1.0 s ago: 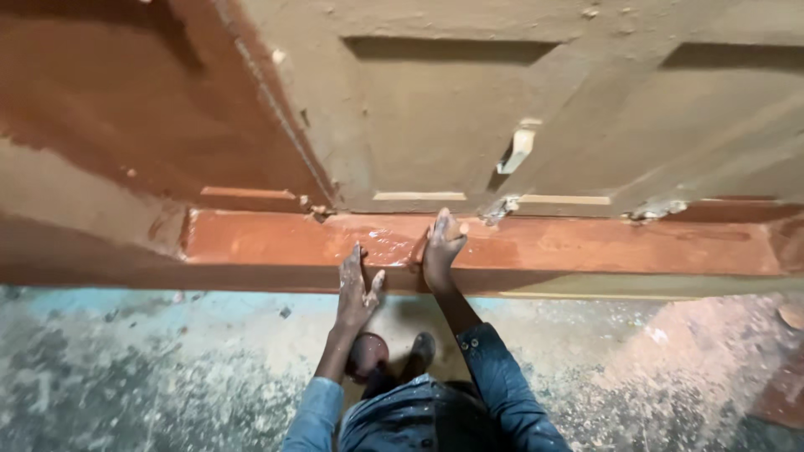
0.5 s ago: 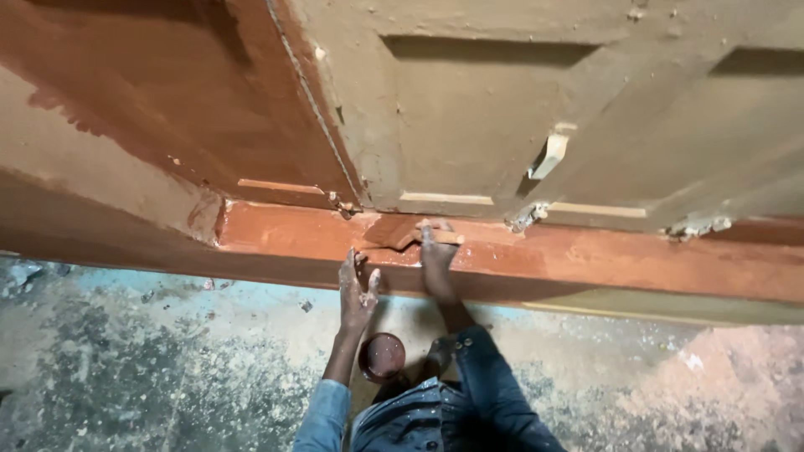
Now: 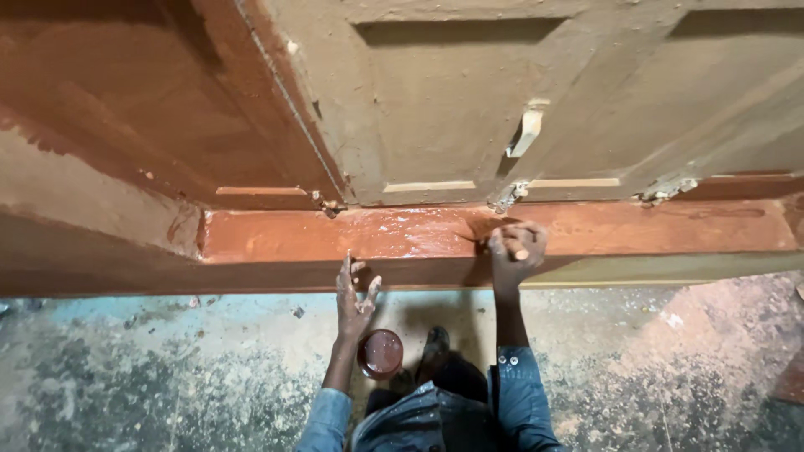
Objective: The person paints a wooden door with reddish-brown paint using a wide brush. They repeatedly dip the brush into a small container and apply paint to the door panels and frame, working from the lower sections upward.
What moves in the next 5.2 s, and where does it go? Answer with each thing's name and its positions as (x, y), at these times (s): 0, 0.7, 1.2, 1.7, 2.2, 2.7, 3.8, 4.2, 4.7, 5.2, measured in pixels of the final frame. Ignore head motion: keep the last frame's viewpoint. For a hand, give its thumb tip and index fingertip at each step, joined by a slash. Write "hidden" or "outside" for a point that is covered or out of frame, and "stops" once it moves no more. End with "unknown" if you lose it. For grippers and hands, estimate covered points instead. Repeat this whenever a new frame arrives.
wide paint brush with wooden handle: (495, 241) (476, 239) (569, 243) (503, 249) (683, 226) (648, 241) (663, 234) (571, 223) (647, 218) (670, 215)
left hand: (378, 280)/(348, 253) (439, 265)/(413, 242) (469, 263)/(431, 234) (497, 279)/(466, 241) (535, 269)/(520, 233) (566, 260)/(547, 238) (574, 253)/(557, 229) (544, 236)/(529, 214) (555, 218)/(535, 187) (550, 226)/(524, 193)
right hand: (499, 227)/(505, 236) (481, 224)/(481, 224) (586, 215)/(589, 214) (528, 234)/(525, 231) (700, 207)/(703, 204) (648, 221)/(645, 216) (651, 237)/(657, 227) (578, 214)/(574, 225) (689, 191)/(678, 204) (682, 204)/(690, 207)

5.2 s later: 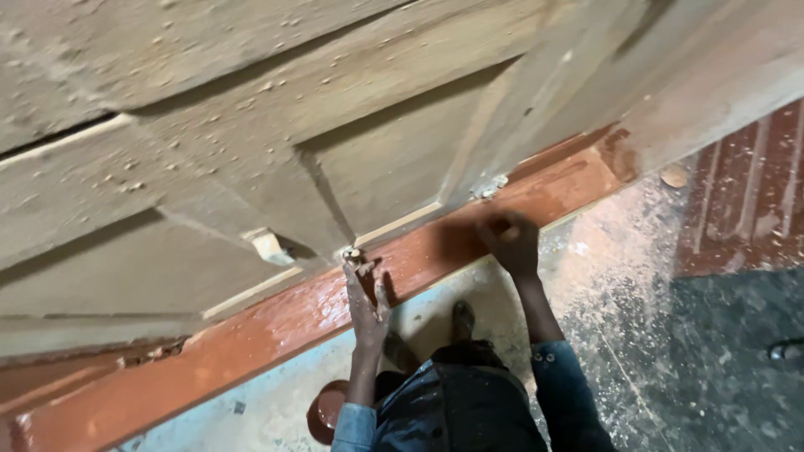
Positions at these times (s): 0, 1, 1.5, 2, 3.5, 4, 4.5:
wide paint brush with wooden handle: (477, 236) (467, 275) (589, 222) (539, 234) (626, 208) (604, 201) (589, 245)
left hand: (377, 282)/(342, 262) (438, 276)/(414, 253) (507, 273)/(498, 248) (500, 265)/(489, 247) (513, 260)/(495, 244) (512, 261)/(498, 245) (515, 271)/(497, 257)
right hand: (483, 225)/(491, 225) (468, 271)/(483, 275) (572, 243)/(583, 236) (533, 223)/(541, 233) (602, 206)/(608, 213) (587, 203)/(601, 217) (582, 247)/(585, 250)

